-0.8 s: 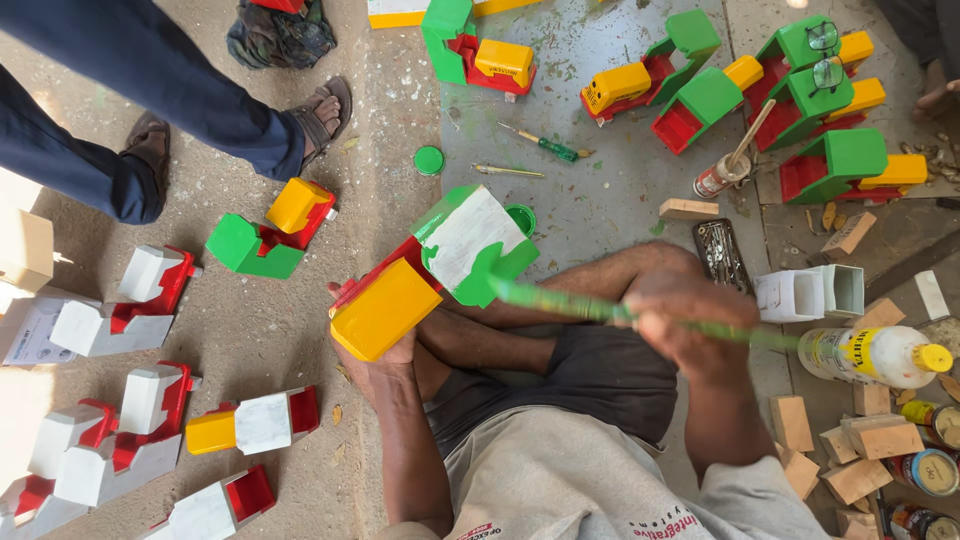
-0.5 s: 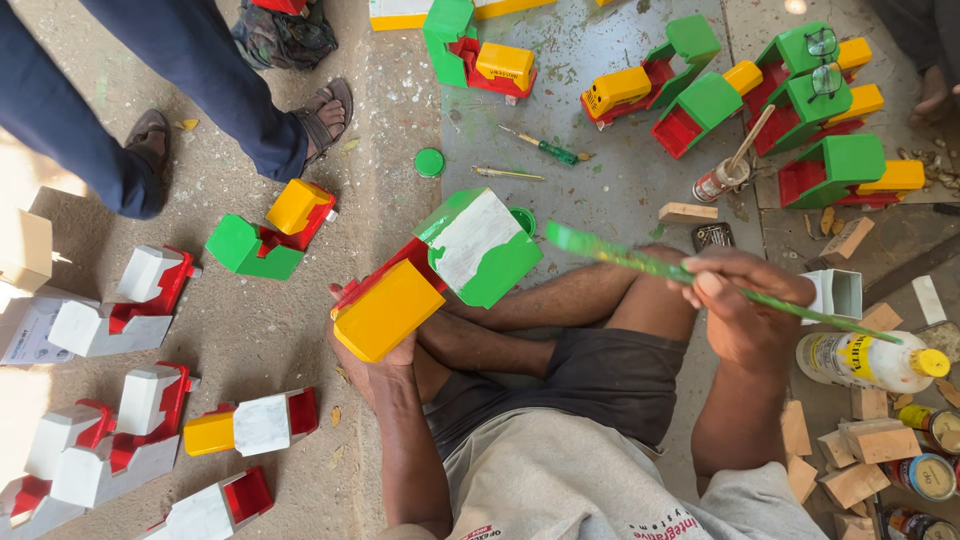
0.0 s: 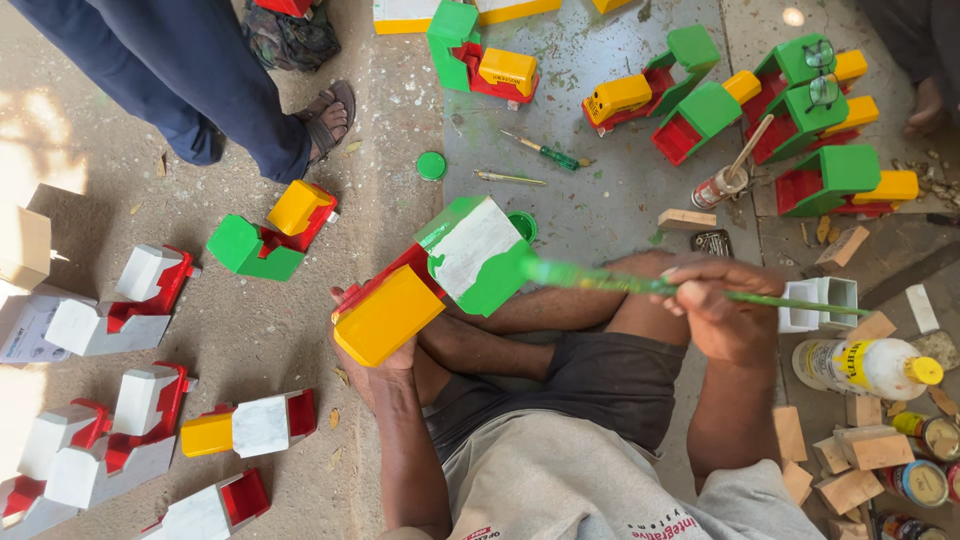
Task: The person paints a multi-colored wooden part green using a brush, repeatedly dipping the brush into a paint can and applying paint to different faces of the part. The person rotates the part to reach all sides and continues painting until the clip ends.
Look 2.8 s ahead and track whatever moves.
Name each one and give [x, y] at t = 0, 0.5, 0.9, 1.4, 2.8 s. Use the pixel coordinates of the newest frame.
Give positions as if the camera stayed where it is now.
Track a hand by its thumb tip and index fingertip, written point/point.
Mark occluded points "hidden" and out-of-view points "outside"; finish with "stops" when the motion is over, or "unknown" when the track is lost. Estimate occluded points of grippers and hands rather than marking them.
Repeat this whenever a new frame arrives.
wooden toy truck with yellow cab and partly green bed: [429, 282] [430, 283] [431, 282] [424, 285] [399, 302]
long green paintbrush: [690, 291] [649, 332] [691, 253] [688, 262] [577, 236]
left hand: [336, 307]/[344, 292] [327, 304]/[346, 292] [329, 302]/[344, 292] [330, 310]/[332, 300] [306, 337]/[316, 320]
right hand: [697, 289]/[679, 276] [616, 328]/[610, 311] [680, 246]/[669, 230] [688, 258]/[669, 245] [560, 233]/[558, 234]

